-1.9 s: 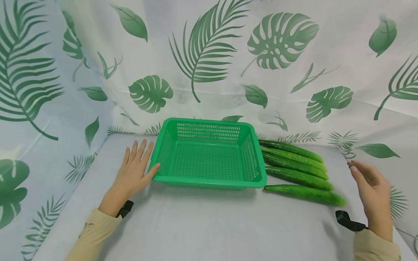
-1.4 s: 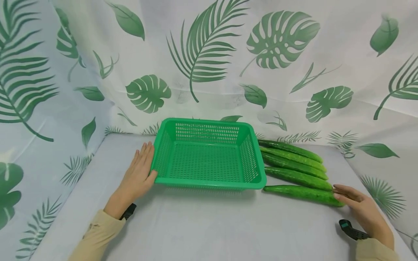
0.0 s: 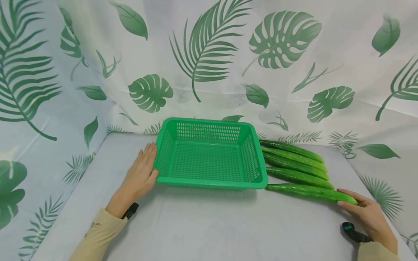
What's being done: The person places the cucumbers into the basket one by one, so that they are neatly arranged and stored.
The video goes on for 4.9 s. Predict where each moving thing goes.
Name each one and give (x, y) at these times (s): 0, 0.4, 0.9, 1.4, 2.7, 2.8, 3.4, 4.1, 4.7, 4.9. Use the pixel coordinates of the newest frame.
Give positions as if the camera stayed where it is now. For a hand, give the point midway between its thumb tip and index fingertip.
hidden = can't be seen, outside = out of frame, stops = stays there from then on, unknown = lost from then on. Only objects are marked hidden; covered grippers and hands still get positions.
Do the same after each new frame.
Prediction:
green cucumber: (312, 191) (317, 184) (322, 164) (318, 133) (217, 121) (213, 127) (208, 138) (206, 143) (208, 146) (208, 146)
right hand: (342, 193) (352, 187) (361, 170) (356, 140) (247, 119) (243, 124) (234, 134) (235, 140) (255, 115) (273, 111)

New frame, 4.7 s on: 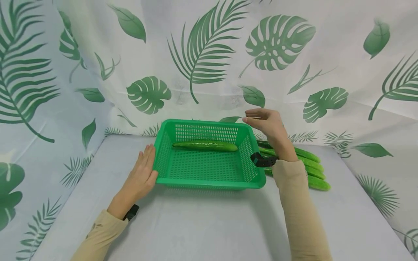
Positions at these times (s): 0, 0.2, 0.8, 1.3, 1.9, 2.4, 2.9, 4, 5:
green cucumber: (313, 183) (313, 183) (313, 183) (313, 183) (297, 175) (298, 176) (299, 177) (303, 170) (304, 145)
right hand: (252, 116) (269, 111) (336, 139) (331, 166) (324, 178) (318, 180) (318, 180) (327, 176) (335, 156)

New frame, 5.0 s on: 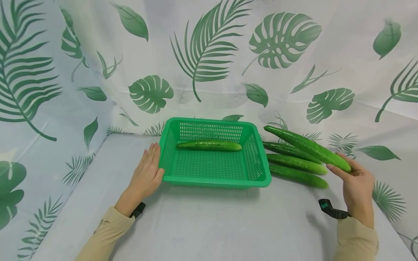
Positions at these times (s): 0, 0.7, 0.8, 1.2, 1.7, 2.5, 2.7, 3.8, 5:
green cucumber: (308, 146) (268, 115) (259, 113) (227, 122) (214, 145) (209, 150) (209, 151) (210, 154) (210, 154)
right hand: (339, 158) (300, 123) (291, 120) (256, 123) (240, 141) (239, 148) (239, 147) (286, 128) (329, 172)

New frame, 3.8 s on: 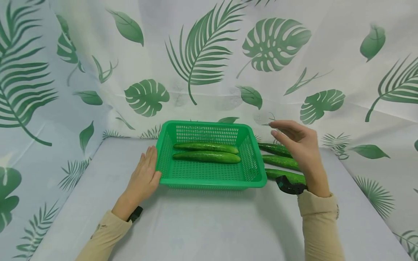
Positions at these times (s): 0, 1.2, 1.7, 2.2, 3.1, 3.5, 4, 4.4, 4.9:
green cucumber: (291, 177) (291, 177) (293, 178) (294, 178) (299, 169) (304, 157) (297, 140) (264, 130) (225, 136)
right hand: (279, 129) (323, 171) (311, 179) (312, 179) (325, 174) (334, 165) (329, 151) (297, 137) (257, 138)

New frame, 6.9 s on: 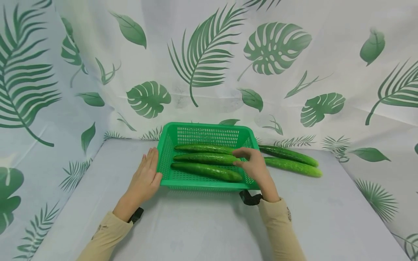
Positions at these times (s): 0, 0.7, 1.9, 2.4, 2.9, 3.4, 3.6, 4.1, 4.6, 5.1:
light green cucumber: (293, 165) (293, 165) (292, 167) (292, 168) (294, 163) (294, 146) (286, 140) (248, 133) (214, 154) (209, 169)
right hand: (241, 157) (307, 152) (313, 172) (312, 174) (316, 170) (319, 155) (314, 149) (279, 140) (244, 154) (236, 167)

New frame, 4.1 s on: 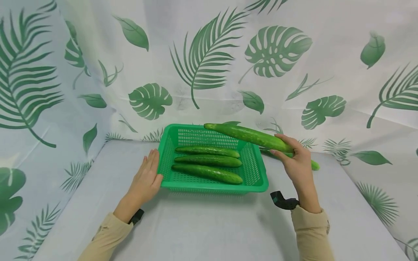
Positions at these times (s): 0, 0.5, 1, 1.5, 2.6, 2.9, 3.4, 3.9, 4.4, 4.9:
light green cucumber: (249, 135) (214, 156) (210, 170) (209, 176) (211, 181) stops
right hand: (280, 142) (245, 156) (236, 169) (237, 174) (267, 157) (301, 143) (318, 147) (308, 159) (307, 160) (319, 156)

